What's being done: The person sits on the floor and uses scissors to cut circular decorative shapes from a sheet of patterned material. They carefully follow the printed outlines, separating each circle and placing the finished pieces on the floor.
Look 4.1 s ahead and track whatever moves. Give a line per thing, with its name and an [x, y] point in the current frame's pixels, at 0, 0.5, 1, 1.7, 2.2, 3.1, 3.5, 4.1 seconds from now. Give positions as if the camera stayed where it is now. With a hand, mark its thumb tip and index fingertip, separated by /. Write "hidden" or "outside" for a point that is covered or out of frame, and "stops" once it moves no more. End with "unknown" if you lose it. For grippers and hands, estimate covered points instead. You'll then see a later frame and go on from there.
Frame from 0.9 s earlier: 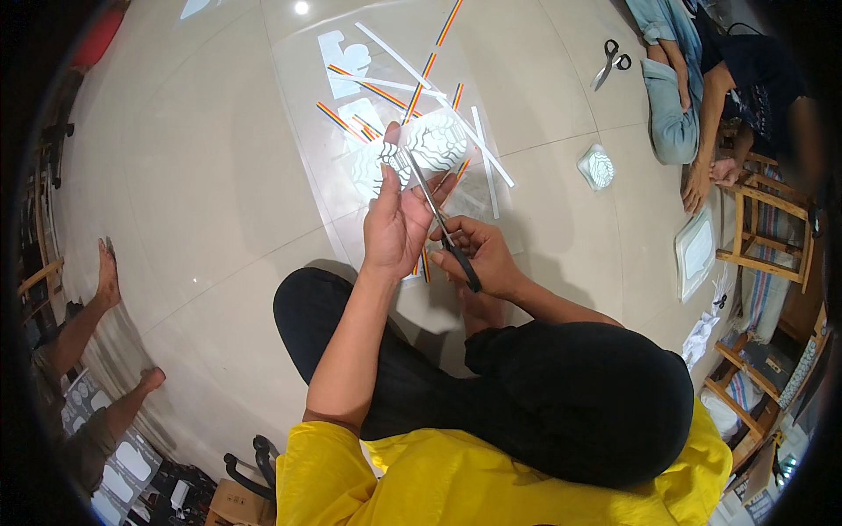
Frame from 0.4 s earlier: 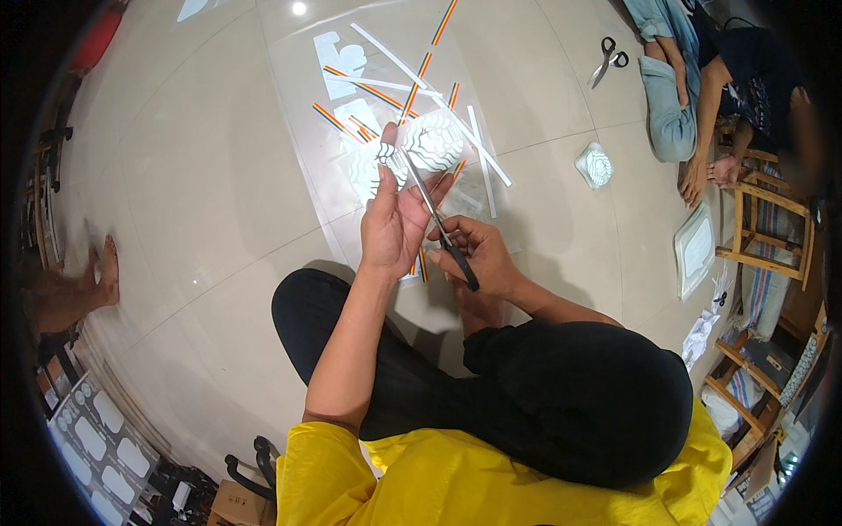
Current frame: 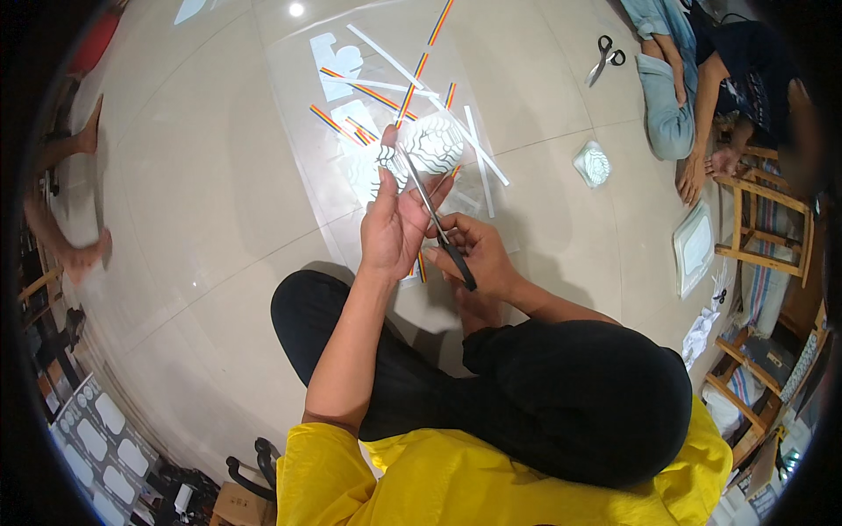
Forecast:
black-handled scissors: [437, 226] [436, 223] [436, 218] [438, 212] [438, 209] [479, 274] [467, 288] [467, 286]
white patterned circle cutouts: [408, 154] [411, 157] [415, 162] [420, 163] [422, 165] [366, 156] [399, 162] [443, 192]
left hand: [379, 166]/[394, 135] [381, 169]/[397, 138] [385, 173]/[424, 160] [394, 174]/[432, 168] [401, 175]/[438, 169] [342, 163]/[356, 134] [370, 163]/[395, 139] [435, 191]/[438, 170]
right hand: [427, 255]/[430, 238] [427, 250]/[439, 227] [426, 243]/[453, 227] [424, 236]/[458, 226] [424, 228]/[457, 222] [481, 294]/[491, 270] [490, 301]/[482, 277] [460, 188]/[461, 173]

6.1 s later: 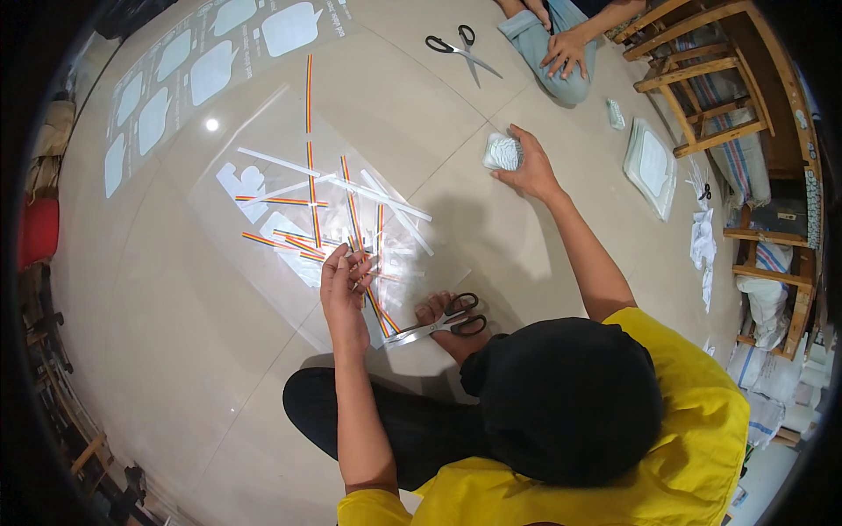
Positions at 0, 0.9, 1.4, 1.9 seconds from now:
left hand: [343, 259]/[347, 246] [343, 260]/[347, 247] [344, 260]/[346, 247] [331, 277]/[289, 275]
right hand: [498, 172]/[513, 129] [501, 175]/[501, 126] [508, 176]/[484, 141] [480, 188]/[480, 144]

